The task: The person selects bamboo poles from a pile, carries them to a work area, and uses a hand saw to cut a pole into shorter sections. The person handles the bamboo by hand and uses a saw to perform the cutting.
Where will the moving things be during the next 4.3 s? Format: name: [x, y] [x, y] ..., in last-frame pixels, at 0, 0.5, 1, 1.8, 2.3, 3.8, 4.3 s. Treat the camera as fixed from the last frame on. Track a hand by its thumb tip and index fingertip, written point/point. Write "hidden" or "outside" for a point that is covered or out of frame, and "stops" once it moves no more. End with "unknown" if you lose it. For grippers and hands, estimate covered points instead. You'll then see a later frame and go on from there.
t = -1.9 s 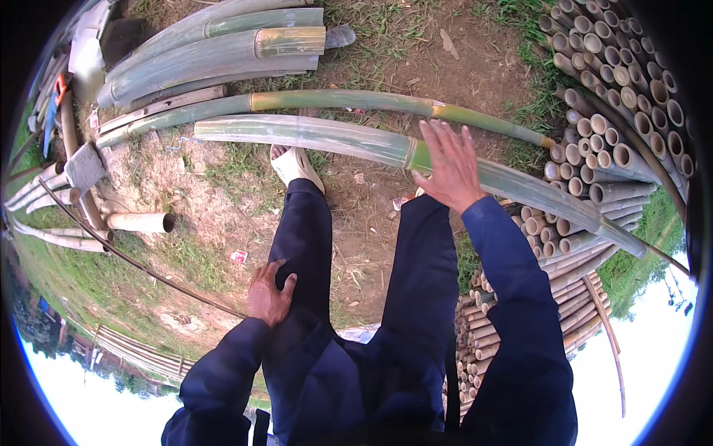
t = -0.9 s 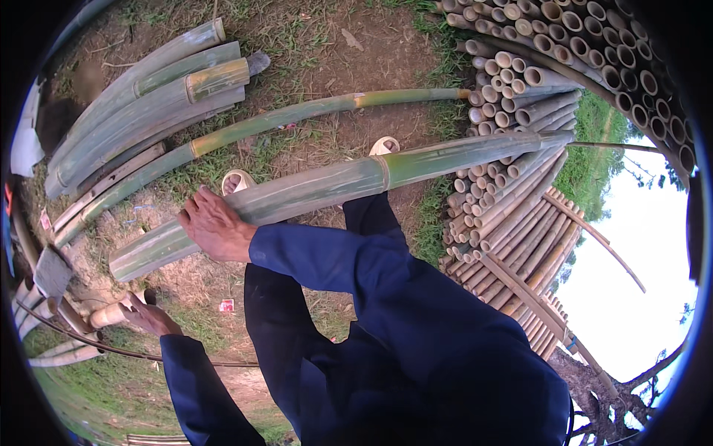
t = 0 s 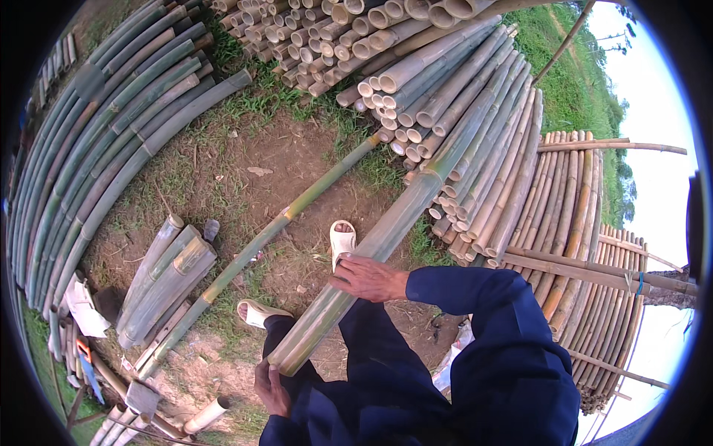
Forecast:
thick pale green bamboo pole: [414, 201] [468, 141] [490, 114] [464, 119] [466, 121] [481, 108] [481, 108]
slim green and yellow bamboo pole: [228, 273] [228, 273] [228, 273] [228, 273] [228, 273] [228, 273] [230, 292]
left hand: [271, 366]/[273, 359] [362, 270]/[362, 271] [448, 173]/[442, 177] [427, 120]/[416, 127] [428, 127]/[424, 131] [260, 353]/[259, 356] [252, 371]/[255, 369]
right hand: [351, 286]/[334, 278] [424, 207]/[415, 191] [437, 317]/[442, 293] [428, 319]/[432, 301] [450, 149]/[459, 146] [289, 249]/[280, 235] [262, 264]/[248, 253]

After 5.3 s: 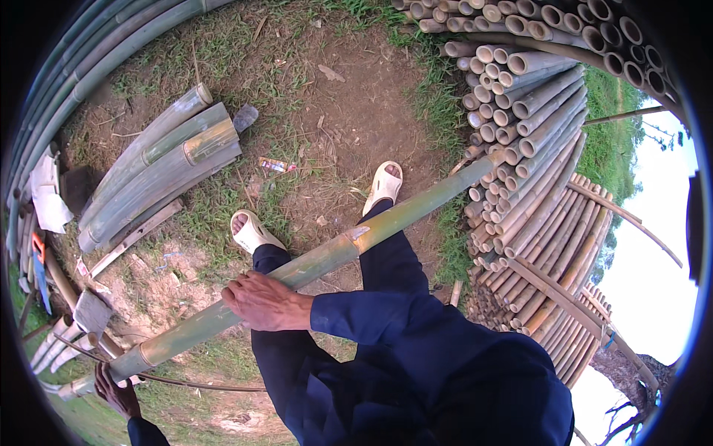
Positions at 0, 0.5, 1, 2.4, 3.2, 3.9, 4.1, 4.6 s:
slim green and yellow bamboo pole: [284, 279] [508, 283] [575, 171] [552, 110] [558, 107] hidden hidden hidden
left hand: [123, 381]/[103, 363] [190, 357]/[176, 346] [430, 210]/[416, 187] [399, 242]/[378, 221] [346, 305]/[320, 298] [281, 332]/[267, 324] [241, 341]/[247, 343] [115, 275]/[121, 278]
right hand: [248, 316]/[237, 294] [413, 266]/[404, 236] [482, 201]/[508, 180] [512, 117]/[504, 115] [520, 146]/[522, 148] [328, 147]/[334, 140] [266, 139]/[274, 125] [230, 108]/[255, 104]

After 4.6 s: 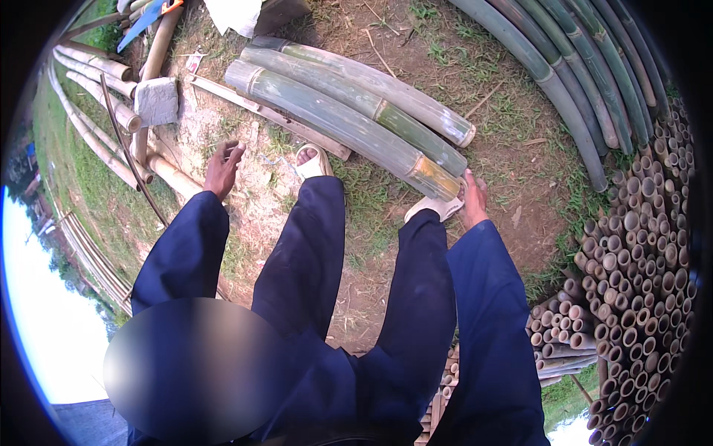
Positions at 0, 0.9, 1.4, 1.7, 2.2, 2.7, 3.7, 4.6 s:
pair of short green bamboo sections: [351, 118] [336, 117] [301, 202] [250, 311] [250, 378] [250, 391] [223, 390] [210, 383]
left hand: [242, 144]/[237, 143] [241, 56]/[252, 67] [184, 144]/[205, 146] [146, 262]/[167, 251] [221, 388]/[228, 369] [284, 406]/[288, 391] [270, 412]/[271, 404] [237, 400]/[238, 393]
right hand: [467, 170]/[474, 177] [474, 178]/[457, 180] [534, 279]/[507, 264] [591, 354]/[550, 318] [170, 352]/[282, 238] [137, 353]/[154, 331] [161, 361]/[168, 350] [163, 360]/[169, 353]

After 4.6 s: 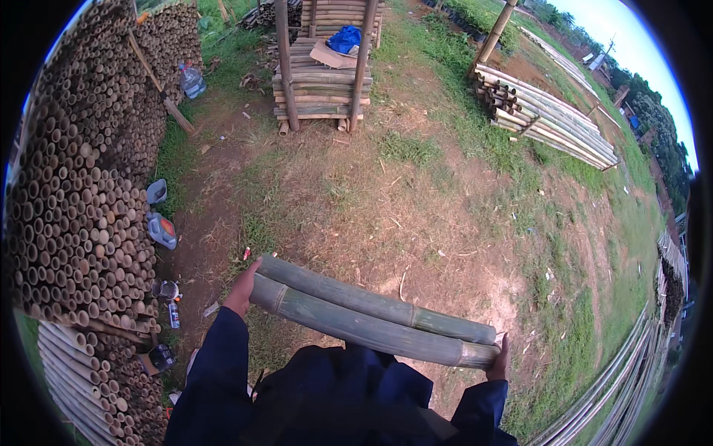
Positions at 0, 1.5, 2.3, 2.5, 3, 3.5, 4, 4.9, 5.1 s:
pair of short green bamboo sections: [370, 319] [444, 78] [410, 52] [406, 39] [380, 27] [345, 33] [337, 39] stops
left hand: [258, 252]/[266, 259] [401, 60]/[397, 72] [364, 38]/[361, 48] [367, 27]/[364, 37] [342, 11]/[339, 17] [303, 20]/[301, 25] [293, 29]/[291, 34] [288, 37]/[282, 41] [301, 37]/[293, 40]
right hand: [509, 335]/[487, 339] [518, 123]/[508, 134] [475, 74]/[471, 89] [470, 63]/[464, 74] [434, 38]/[430, 49] [396, 35]/[395, 45] [386, 37]/[384, 46] [381, 41]/[384, 52] [381, 40]/[387, 48]

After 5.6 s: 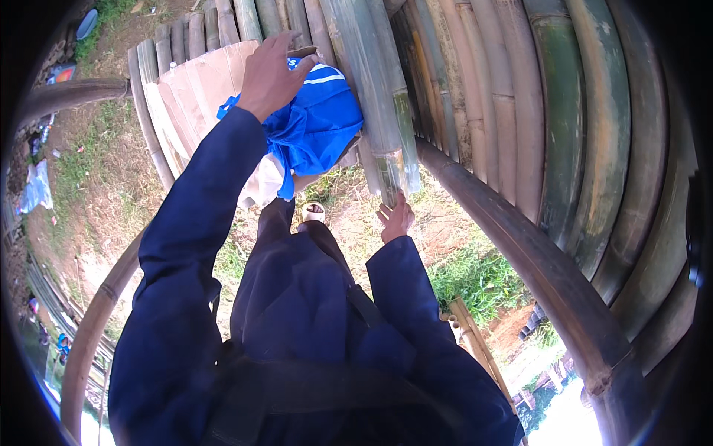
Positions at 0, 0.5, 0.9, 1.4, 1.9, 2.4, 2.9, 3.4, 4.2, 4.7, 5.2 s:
left hand: [314, 57]/[299, 32] [263, 273]/[246, 257] [278, 311]/[268, 303] [263, 331]/[263, 324] [238, 316]/[238, 311] [213, 323]/[214, 319] [190, 325]/[191, 321] [188, 320]/[186, 314] [204, 305]/[203, 293] [184, 312]/[183, 303] [159, 274]/[158, 269]
right hand: [400, 190]/[396, 197] [404, 175]/[396, 173] [379, 214]/[377, 213] [309, 286]/[312, 274] [232, 298]/[234, 288] [186, 283]/[187, 282] [219, 293]/[224, 284] [210, 280]/[217, 272] [212, 258]/[218, 252] [239, 287]/[243, 277] [236, 301]/[245, 295]

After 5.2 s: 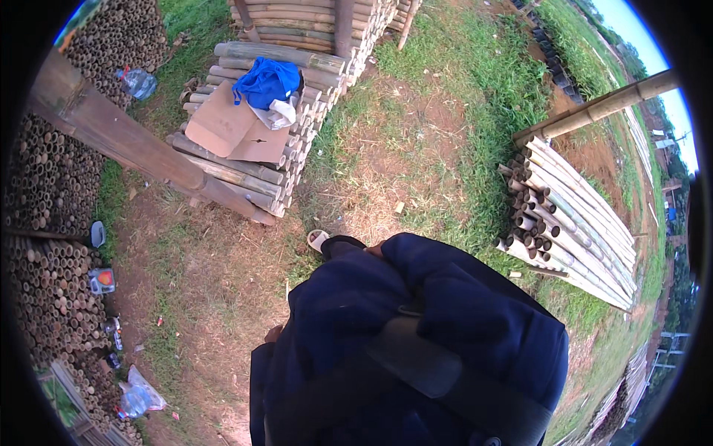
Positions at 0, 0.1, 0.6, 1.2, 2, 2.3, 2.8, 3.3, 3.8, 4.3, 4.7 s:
cardboard box with blue bag: [258, 100] [258, 100] [258, 100] [258, 100] [257, 108] [255, 106] [251, 105] [249, 111] [250, 112] [228, 142] [209, 164]
left hand: [286, 328]/[283, 327] [284, 322]/[281, 321] [292, 314]/[290, 312] [310, 327]/[308, 328] [228, 162]/[240, 168] [224, 150]/[229, 163] [218, 145]/[220, 156] [209, 145]/[209, 155] [211, 145]/[212, 156] [196, 182]/[203, 198] [185, 195]/[197, 213]
right hand: [356, 252]/[363, 251] [354, 252]/[362, 250] [360, 251]/[370, 245] [307, 162]/[312, 156] [303, 106]/[307, 100] [304, 109]/[304, 100] [303, 112]/[301, 107] [308, 115]/[305, 104] [317, 128]/[314, 119] [295, 155]/[290, 143] [273, 170]/[265, 157]

